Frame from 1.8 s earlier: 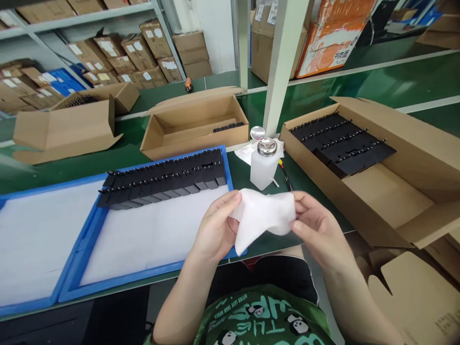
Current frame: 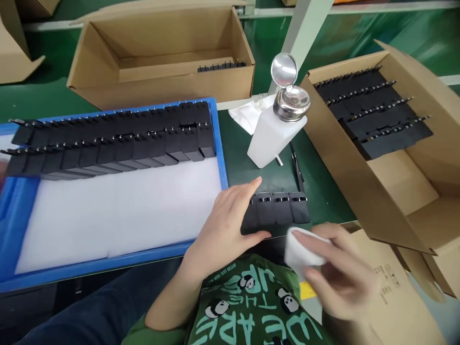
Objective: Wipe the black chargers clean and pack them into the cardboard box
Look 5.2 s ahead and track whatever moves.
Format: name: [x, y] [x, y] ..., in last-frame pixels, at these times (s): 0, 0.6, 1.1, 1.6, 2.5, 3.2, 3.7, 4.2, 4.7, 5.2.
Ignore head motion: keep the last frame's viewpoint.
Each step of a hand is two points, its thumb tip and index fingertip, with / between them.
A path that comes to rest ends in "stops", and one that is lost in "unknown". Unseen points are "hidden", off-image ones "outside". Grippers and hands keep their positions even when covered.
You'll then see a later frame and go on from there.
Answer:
white wiping cloth: [303, 249] [269, 223] [266, 225] [338, 171] outside [390, 226] [312, 111] [315, 109] [313, 114] [301, 101]
left hand: [267, 231]/[262, 180] [258, 224]/[255, 175] [253, 220]/[254, 178] [256, 226]/[253, 178] [255, 221]/[254, 178] [270, 219]/[268, 180] [261, 223]/[259, 182] [255, 223]/[251, 183] [257, 224]/[254, 186] [260, 228]/[263, 193]
right hand: [314, 256]/[302, 230] [283, 234]/[268, 214] [273, 244]/[252, 226] [335, 187]/[316, 157] outside [393, 222]/[379, 207] [326, 104]/[291, 105] [333, 102]/[294, 101] [324, 110]/[287, 110] [319, 101]/[282, 107]

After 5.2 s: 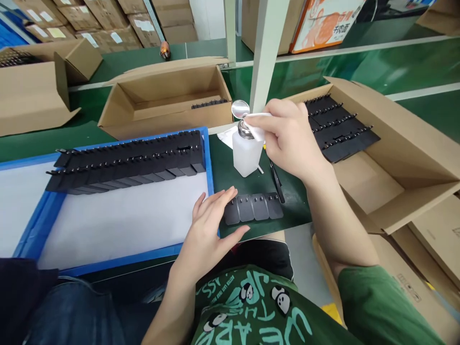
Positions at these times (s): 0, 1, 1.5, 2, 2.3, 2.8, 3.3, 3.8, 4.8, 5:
white wiping cloth: [255, 126] [257, 127] [258, 133] [316, 214] [283, 216] [282, 214] [279, 217] [249, 235] [241, 239] [298, 198]
left hand: [241, 224]/[236, 191] [243, 219]/[237, 184] [241, 222]/[235, 186] [241, 229]/[232, 190] [258, 221]/[255, 185] [258, 218]/[259, 185] [249, 225]/[240, 183] [243, 224]/[236, 187] [242, 227]/[231, 186] [259, 239]/[265, 223]
right hand: [264, 125]/[245, 130] [272, 125]/[247, 125] [268, 132]/[246, 133] [316, 217]/[293, 208] [294, 223]/[277, 204] [295, 220]/[277, 201] [291, 232]/[274, 212] [261, 235]/[245, 221] [262, 237]/[241, 228] [308, 197]/[291, 191]

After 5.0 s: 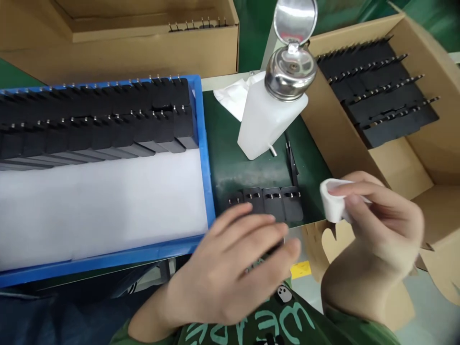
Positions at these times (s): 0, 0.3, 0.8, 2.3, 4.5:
white wiping cloth: [335, 199] [305, 194] [293, 184] [259, 192] hidden
left hand: [279, 257]/[292, 240] [291, 231]/[301, 223] [294, 229]/[298, 222] [288, 222]/[297, 228] [253, 237]/[252, 175]
right hand: [347, 198]/[328, 190] [313, 193]/[296, 190] [299, 181]/[271, 184] [262, 190]/[256, 185] unknown

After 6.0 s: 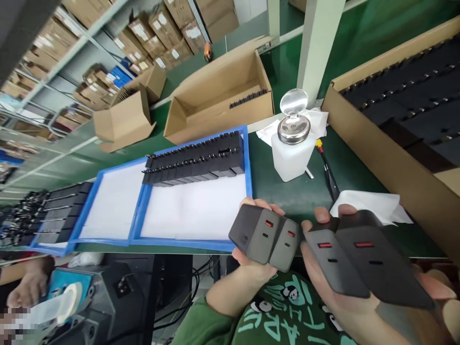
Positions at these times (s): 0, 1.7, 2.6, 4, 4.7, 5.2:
white wiping cloth: [370, 207] [370, 207] [370, 207] [370, 207] [370, 207] [394, 222]
pair of black chargers: [264, 237] [312, 243] outside hidden outside outside
pair of black chargers: [363, 259] outside hidden hidden outside outside
row of four black chargers: [225, 163] [225, 163] [225, 163] [225, 163] [224, 165] [299, 230]
left hand: [247, 269]/[264, 208] [354, 263]/[326, 214] outside [215, 181]/[201, 158] [223, 174]/[216, 160] [299, 248]/[278, 217]
right hand: [323, 299]/[340, 200] outside outside unknown

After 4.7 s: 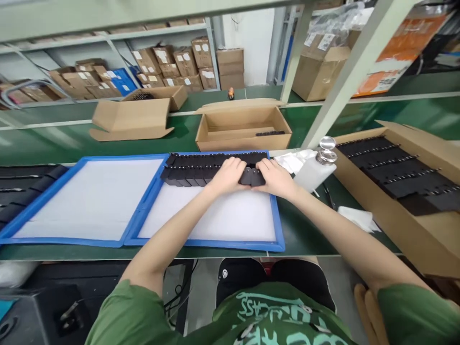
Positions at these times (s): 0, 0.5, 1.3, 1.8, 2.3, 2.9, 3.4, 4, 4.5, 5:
white wiping cloth: [358, 218] [375, 227] [414, 248] [324, 244] [341, 248] [406, 256] [350, 223] [320, 212] [294, 218] [293, 221]
row of four black chargers: [251, 175] [324, 226] [323, 233] [325, 230] [321, 232] [323, 225] [317, 233] [319, 235] [318, 240] [316, 243]
left hand: [249, 183]/[245, 170] [323, 242]/[306, 217] [315, 253]/[311, 215] [303, 237]/[309, 221] [306, 247]/[303, 210] [317, 248]/[321, 223] [345, 256]/[356, 247] [345, 252]/[355, 243] [344, 254]/[359, 244] [342, 256]/[357, 245]
right hand: [254, 188]/[256, 171] [324, 239]/[330, 215] [358, 252]/[352, 234] [320, 261]/[304, 238] [358, 265]/[343, 232] [365, 271]/[341, 252] [353, 220]/[336, 213] [327, 212]/[313, 222] [289, 216]/[303, 219] [292, 220]/[310, 215]

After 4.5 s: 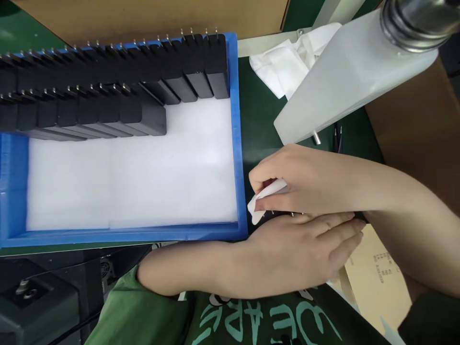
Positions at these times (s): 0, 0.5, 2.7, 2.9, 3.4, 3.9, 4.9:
white wiping cloth: [264, 198] [263, 200] [349, 226] [331, 219] [280, 259] [278, 242] [274, 208]
row of four black chargers: [298, 216] [294, 218] [307, 211] [308, 211] [313, 210] [306, 209] hidden
left hand: [334, 251]/[362, 232] [328, 248]/[358, 231] [281, 225]/[289, 176] [281, 225]/[290, 176] [265, 220]/[284, 180] [325, 255]/[339, 238] [317, 241]/[322, 240]
right hand: [255, 197]/[280, 203] [262, 199]/[295, 195] [345, 245]/[362, 221] [328, 240]/[337, 220] [309, 278]/[279, 262] unknown

